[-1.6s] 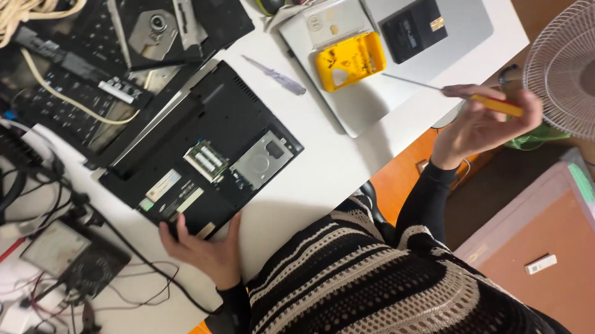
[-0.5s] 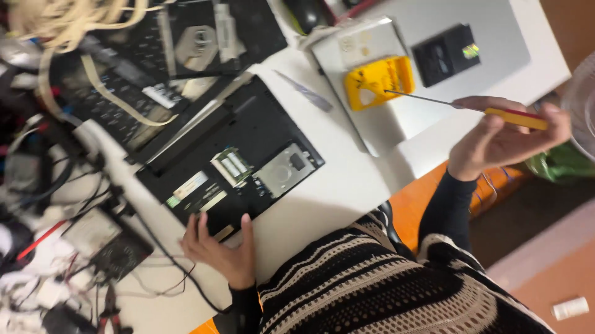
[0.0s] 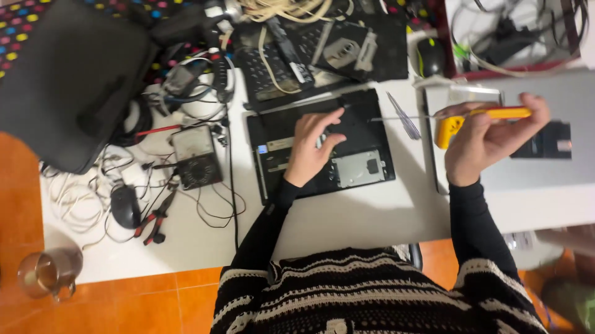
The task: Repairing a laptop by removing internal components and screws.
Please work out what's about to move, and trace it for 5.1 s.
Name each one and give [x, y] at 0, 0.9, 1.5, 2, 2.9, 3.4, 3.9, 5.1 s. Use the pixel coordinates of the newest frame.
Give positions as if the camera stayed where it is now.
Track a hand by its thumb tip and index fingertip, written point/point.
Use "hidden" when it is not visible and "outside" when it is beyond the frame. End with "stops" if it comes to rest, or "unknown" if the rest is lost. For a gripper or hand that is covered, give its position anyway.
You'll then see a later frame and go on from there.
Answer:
yellow and red screwdriver: [470, 114] [410, 113] [412, 112] [416, 109] stops
left hand: [343, 136]/[340, 111] [332, 140]/[327, 136] [333, 132]/[330, 125] stops
right hand: [480, 110]/[517, 103] [418, 111]/[440, 98] [423, 107]/[445, 94] [427, 104]/[447, 92] stops

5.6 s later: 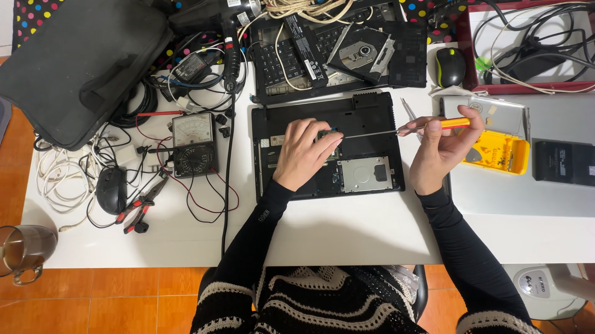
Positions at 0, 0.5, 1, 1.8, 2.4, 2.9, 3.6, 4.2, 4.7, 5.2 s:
yellow and red screwdriver: [424, 127] [424, 126] [423, 125] [423, 128] [421, 130] [418, 130] [439, 123] [445, 119] [440, 120] [438, 121]
right hand: [436, 120]/[457, 112] [433, 121]/[459, 110] [429, 125]/[468, 105] [430, 126]/[469, 112] [426, 127]/[464, 113] [422, 128]/[458, 113] [445, 120]/[486, 108] [455, 115]/[497, 105] [450, 116]/[491, 104] [447, 116]/[489, 103]

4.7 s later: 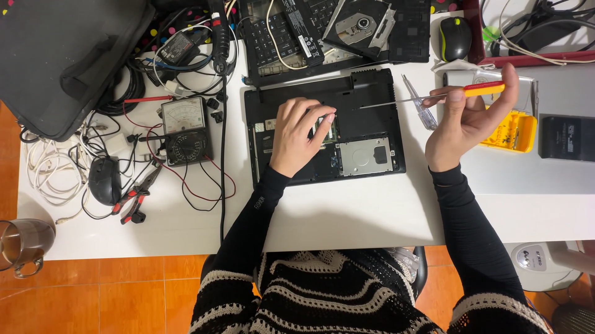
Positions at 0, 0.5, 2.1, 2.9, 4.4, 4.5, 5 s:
left hand: [332, 118]/[331, 111] [333, 118]/[331, 112] [334, 118]/[332, 111] [335, 118]/[333, 110] [348, 133]/[339, 103] [348, 133]/[339, 104] [353, 158]/[340, 102]

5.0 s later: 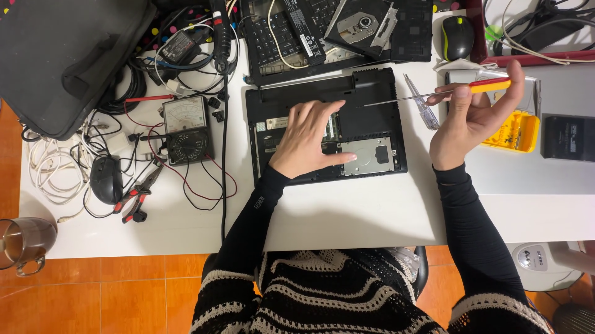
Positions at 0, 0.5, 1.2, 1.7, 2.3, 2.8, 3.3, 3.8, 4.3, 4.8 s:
left hand: [354, 158]/[340, 102] [355, 167]/[338, 101] [354, 169]/[338, 102] [353, 170]/[339, 102] [354, 169]/[339, 103] [354, 170]/[340, 103] [354, 172]/[340, 104] stops

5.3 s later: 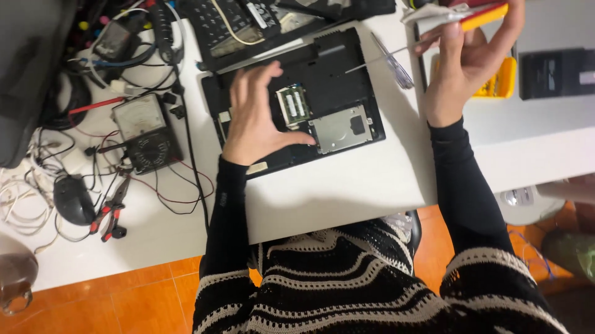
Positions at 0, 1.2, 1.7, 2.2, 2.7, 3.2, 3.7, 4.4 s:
yellow and red screwdriver: [446, 29] [444, 56] [439, 65] [429, 74] [423, 78] [411, 85] [420, 80] [432, 74]
left hand: [313, 146]/[273, 65] [260, 91]/[244, 56] [263, 93]/[244, 57] [267, 97]/[245, 62] [271, 103]/[248, 66] [270, 105]/[246, 67] [272, 105]/[248, 67] [275, 98]/[253, 63]
right hand: [452, 24]/outside [436, 58]/[475, 28] [429, 70]/[470, 38] [423, 80]/[460, 49] [416, 86]/[451, 55] [405, 90]/[447, 52] [414, 84]/[456, 50] [422, 80]/[468, 44]

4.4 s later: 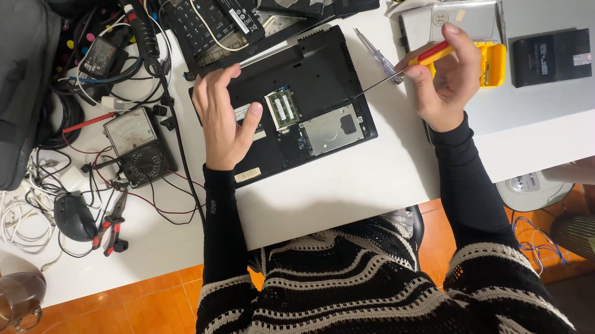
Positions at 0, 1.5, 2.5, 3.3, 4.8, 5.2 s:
yellow and red screwdriver: [416, 62] [375, 86] [367, 83] [372, 82] stops
left hand: [261, 102]/[236, 69] [284, 136]/[255, 86] [277, 129]/[250, 86] stops
right hand: [406, 69]/[447, 29] [378, 87]/[390, 63] [374, 83]/[387, 59] [382, 81]/[398, 60] [389, 76]/[397, 53] [384, 77]/[398, 54]

